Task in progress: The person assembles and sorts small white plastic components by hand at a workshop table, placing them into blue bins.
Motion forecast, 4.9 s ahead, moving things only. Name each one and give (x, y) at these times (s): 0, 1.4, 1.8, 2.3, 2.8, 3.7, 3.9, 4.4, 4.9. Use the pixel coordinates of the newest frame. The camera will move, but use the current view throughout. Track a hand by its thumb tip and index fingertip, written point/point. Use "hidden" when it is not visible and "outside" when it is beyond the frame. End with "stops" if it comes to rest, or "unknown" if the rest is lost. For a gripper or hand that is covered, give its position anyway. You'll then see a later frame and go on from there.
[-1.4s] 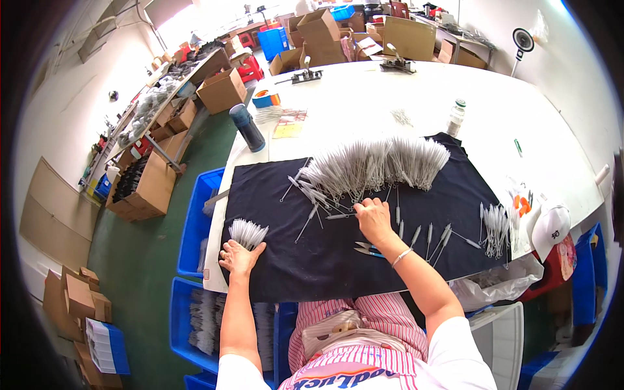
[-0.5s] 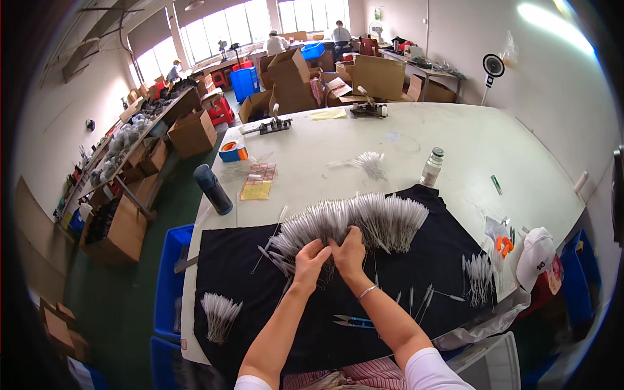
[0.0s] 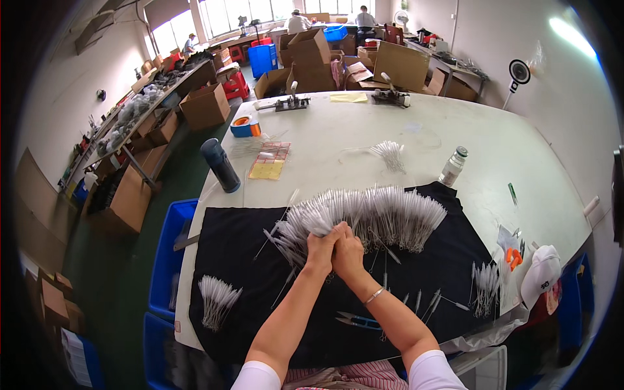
bundle of white wire-handled brushes: (322, 224) (263, 278) (276, 299) (256, 307) (293, 322) (300, 332) (317, 343) (320, 329) (322, 313)
single white wire-handled brush: hidden (316, 299) (319, 345) (322, 343) hidden hidden hidden hidden hidden
left hand: (342, 226)/(337, 223) (270, 263)/(270, 260) (287, 295)/(291, 292) (267, 302)/(266, 297) (312, 331)/(310, 314) (318, 344)/(320, 328) (326, 341)/(324, 329) (338, 334)/(336, 317) (344, 339)/(342, 320)
right hand: (328, 243)/(334, 230) (323, 243)/(326, 222) (298, 290)/(297, 287) (344, 349)/(347, 349) (324, 338)/(329, 337) (324, 355)/(324, 350) (308, 363)/(319, 336) (271, 310)/(285, 308) (287, 347)/(293, 335)

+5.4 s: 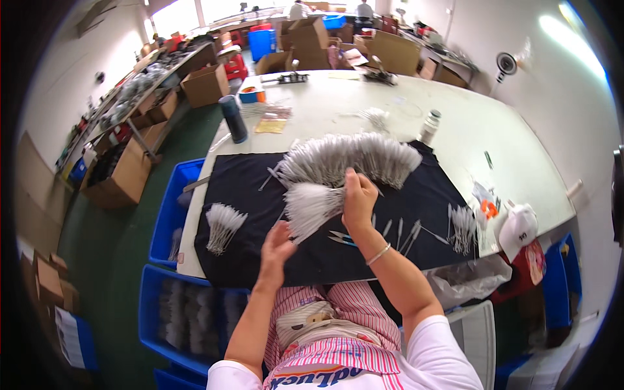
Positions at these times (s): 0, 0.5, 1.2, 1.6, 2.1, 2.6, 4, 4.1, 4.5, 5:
bundle of white wire-handled brushes: (318, 206) (284, 220) (260, 218) (245, 218) (239, 224) (241, 232) (246, 234) (246, 234) (251, 235) (257, 237)
few white wire-handled brushes: hidden hidden hidden hidden hidden hidden (306, 213) (307, 213) (316, 207) (319, 229)
left hand: (287, 240)/(283, 223) (306, 231)/(308, 227) (284, 251)/(288, 233) (275, 245)/(270, 238) (267, 244)/(264, 241) (273, 253)/(267, 248) (278, 256)/(275, 248) (280, 256)/(277, 249) (283, 259)/(280, 254) (288, 252)/(285, 250)
right hand: (345, 174)/(343, 189) (311, 228)/(302, 232) (298, 196)/(293, 182) (285, 186)/(283, 172) (288, 194)/(289, 198) (289, 199)/(290, 195) (288, 204)/(288, 214) (290, 201)/(289, 211) (328, 177)/(322, 186) (330, 219)/(306, 209)

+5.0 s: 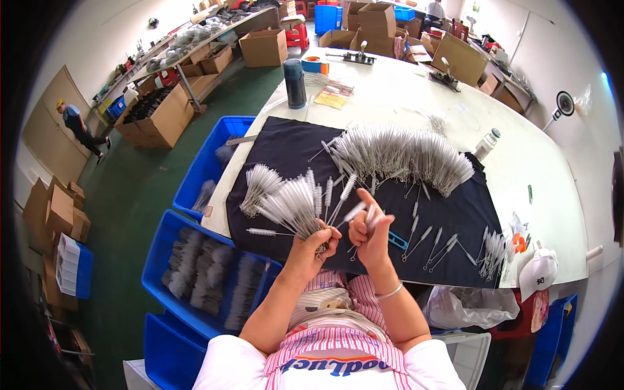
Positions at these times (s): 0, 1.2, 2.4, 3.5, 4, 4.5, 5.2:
bundle of white wire-handled brushes: (300, 209) (366, 219) (317, 206) (304, 203) (291, 199) (299, 200) (304, 203)
few white wire-handled brushes: (367, 216) (443, 245) hidden hidden hidden hidden hidden
single white wire-handled brush: hidden hidden hidden hidden (328, 191) (398, 181) hidden
left hand: (329, 232)/(326, 229) (383, 246)/(381, 238) (338, 238)/(337, 226) (329, 234)/(316, 225) (321, 220)/(307, 219) (324, 225)/(312, 225) (330, 236)/(319, 232)
right hand: (383, 209)/(357, 192) (444, 229)/(450, 231) (345, 186)/(344, 172) (325, 171)/(328, 157) (335, 173)/(337, 169) (428, 156)/(421, 162) (332, 180)/(333, 167)

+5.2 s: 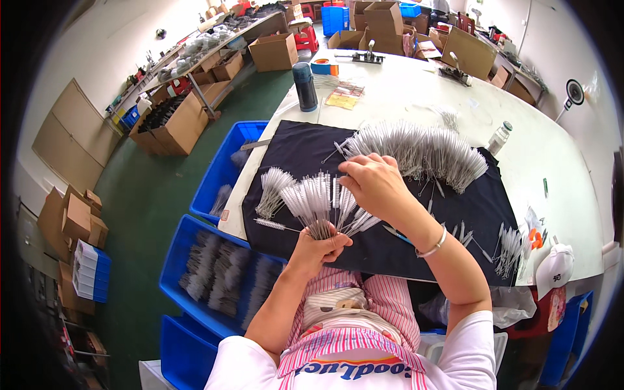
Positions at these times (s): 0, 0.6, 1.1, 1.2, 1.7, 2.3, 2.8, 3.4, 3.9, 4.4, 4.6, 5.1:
bundle of white wire-handled brushes: (318, 205) (320, 206) (331, 207) (328, 207) (321, 209) (328, 210) (343, 212) (347, 214) (342, 213) (344, 215) (342, 213) (335, 208)
single white wire-handled brush: (335, 197) (438, 209) hidden hidden hidden hidden hidden hidden hidden hidden hidden hidden
single white wire-handled brush: hidden hidden hidden hidden hidden (340, 199) (365, 186) hidden hidden hidden hidden hidden
left hand: (344, 236)/(333, 233) (343, 235)/(333, 234) (355, 244)/(350, 233) (351, 244)/(348, 231) (343, 244)/(350, 223) (344, 244)/(356, 223) (351, 246)/(362, 226) (354, 248)/(366, 228) (348, 249)/(362, 229) (353, 251)/(367, 231) (349, 247)/(363, 224) (350, 238)/(357, 218)
right hand: (345, 181)/(345, 168) (454, 181)/(453, 194) (351, 188)/(352, 165) (351, 189)/(348, 170) (359, 184)/(350, 175) (358, 179)/(343, 168) (382, 156)/(381, 159) (434, 182)/(437, 176) (363, 187)/(364, 184) (360, 188)/(350, 174) (362, 186)/(358, 173) (351, 185)/(352, 170)

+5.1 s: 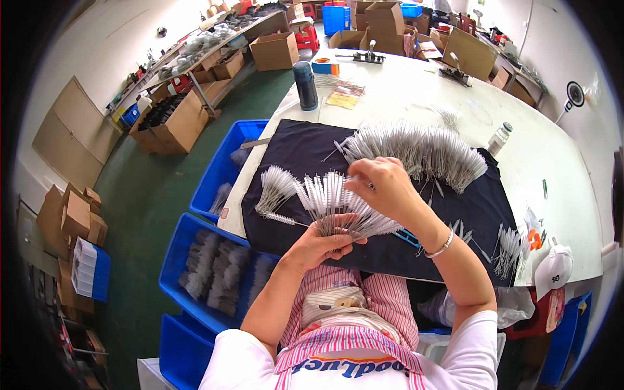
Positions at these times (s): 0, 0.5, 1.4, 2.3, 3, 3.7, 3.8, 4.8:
bundle of white wire-handled brushes: (335, 206) (333, 206) (341, 197) (333, 197) (323, 202) (339, 195) (339, 194) (328, 203)
left hand: (350, 236)/(357, 216) (351, 235)/(358, 216) (335, 233)/(339, 219) (346, 224)/(346, 201) (350, 234)/(353, 210) (352, 227)/(346, 211) (351, 227)/(347, 213) (349, 236)/(341, 225)
right hand: (352, 183)/(353, 168) (356, 180)/(353, 175) (305, 245)/(303, 229) (358, 199)/(363, 206) (342, 185)/(336, 168) (455, 206)/(453, 208) (455, 209)/(455, 210) (356, 181)/(348, 167)

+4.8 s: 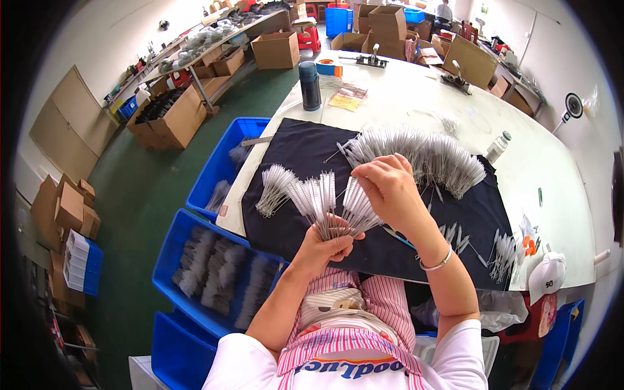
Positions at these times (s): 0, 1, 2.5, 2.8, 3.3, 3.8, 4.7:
bundle of white wire-handled brushes: (331, 205) (341, 211) (355, 210) (337, 213) (343, 215) (357, 213) (363, 210)
left hand: (351, 238)/(344, 227) (357, 242)/(361, 225) (362, 240)/(362, 216) (360, 247)/(364, 228) (359, 246)/(363, 225) (371, 247)/(377, 235) (368, 238)/(370, 220)
right hand: (361, 184)/(353, 170) (371, 191)/(357, 190) (386, 234)/(387, 221) (358, 211)/(352, 190) (360, 192)/(362, 189) (367, 201)/(368, 197) (483, 219)/(476, 234)

